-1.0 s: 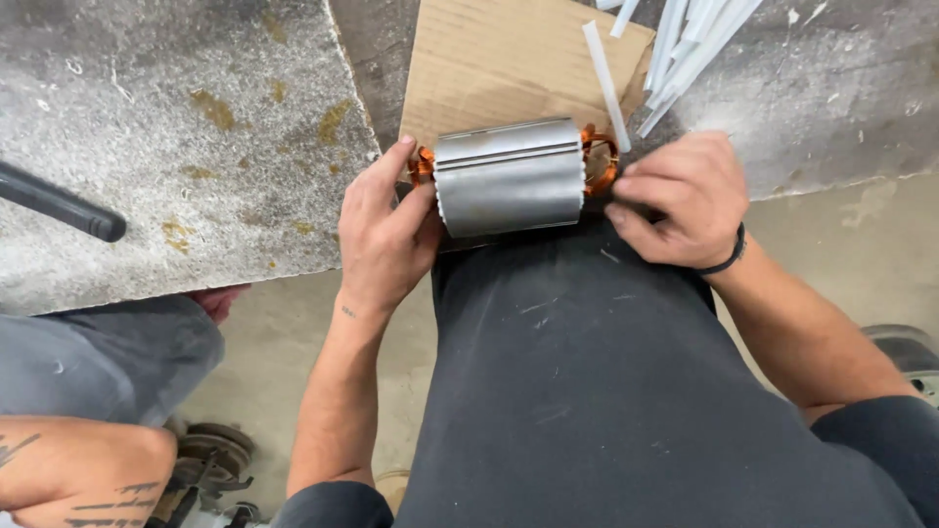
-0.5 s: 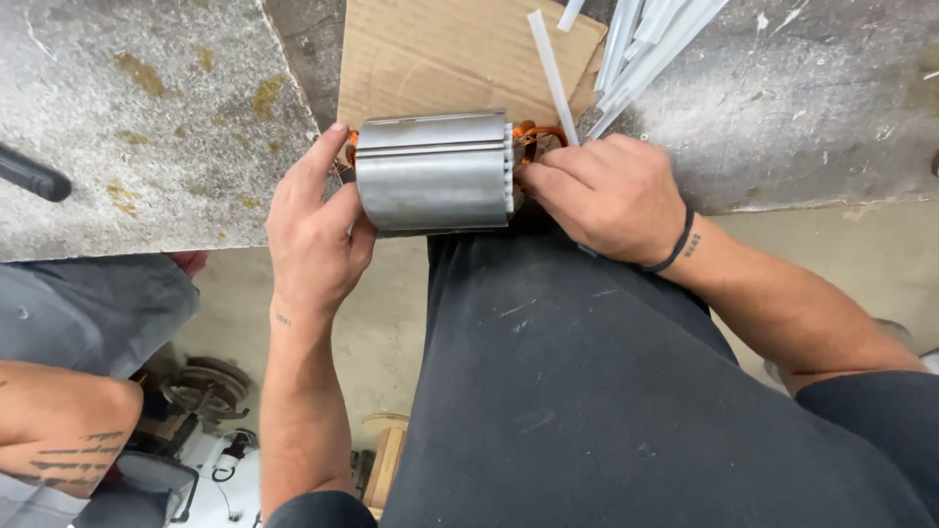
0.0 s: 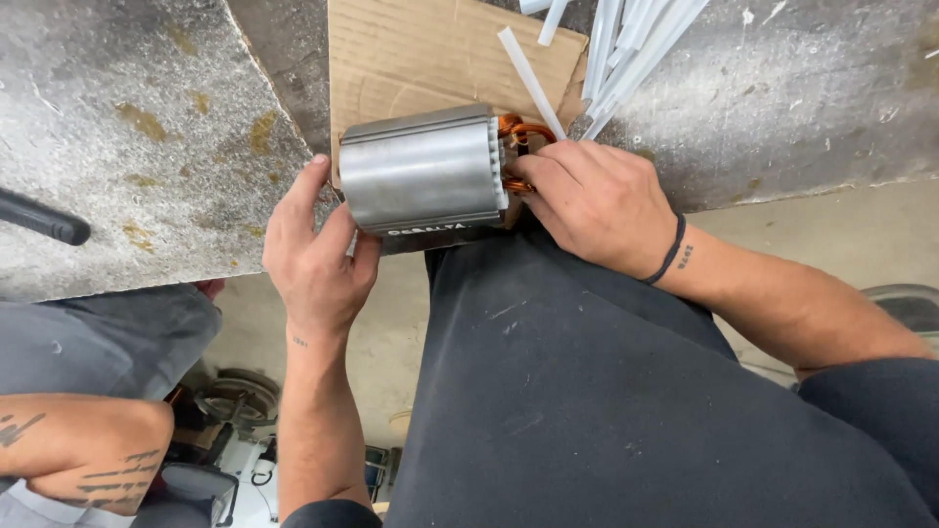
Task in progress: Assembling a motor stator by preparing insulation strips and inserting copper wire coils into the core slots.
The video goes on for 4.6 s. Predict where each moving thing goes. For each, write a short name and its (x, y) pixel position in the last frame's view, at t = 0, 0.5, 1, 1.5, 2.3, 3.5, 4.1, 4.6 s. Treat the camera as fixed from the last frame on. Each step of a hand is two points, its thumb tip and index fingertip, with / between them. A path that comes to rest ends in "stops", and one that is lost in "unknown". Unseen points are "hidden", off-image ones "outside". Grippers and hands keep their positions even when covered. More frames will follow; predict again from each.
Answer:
steel motor stator with copper coils: (424, 169) (422, 173) (435, 214) (434, 212) (430, 197) (490, 179) (526, 181) (503, 192)
left hand: (362, 209)/(360, 206) (355, 207)/(353, 200) (363, 215)/(364, 227) (373, 225)/(379, 231) (361, 216)/(366, 214) (359, 215)/(362, 209) (375, 223)/(369, 230) (349, 222)/(358, 230)
right hand: (520, 188)/(523, 168) (523, 195)/(531, 184) (520, 206)/(530, 202) (524, 197)/(531, 198) (524, 191)/(531, 187) (616, 198)/(608, 191) (659, 198)/(660, 188) (615, 192)/(648, 205)

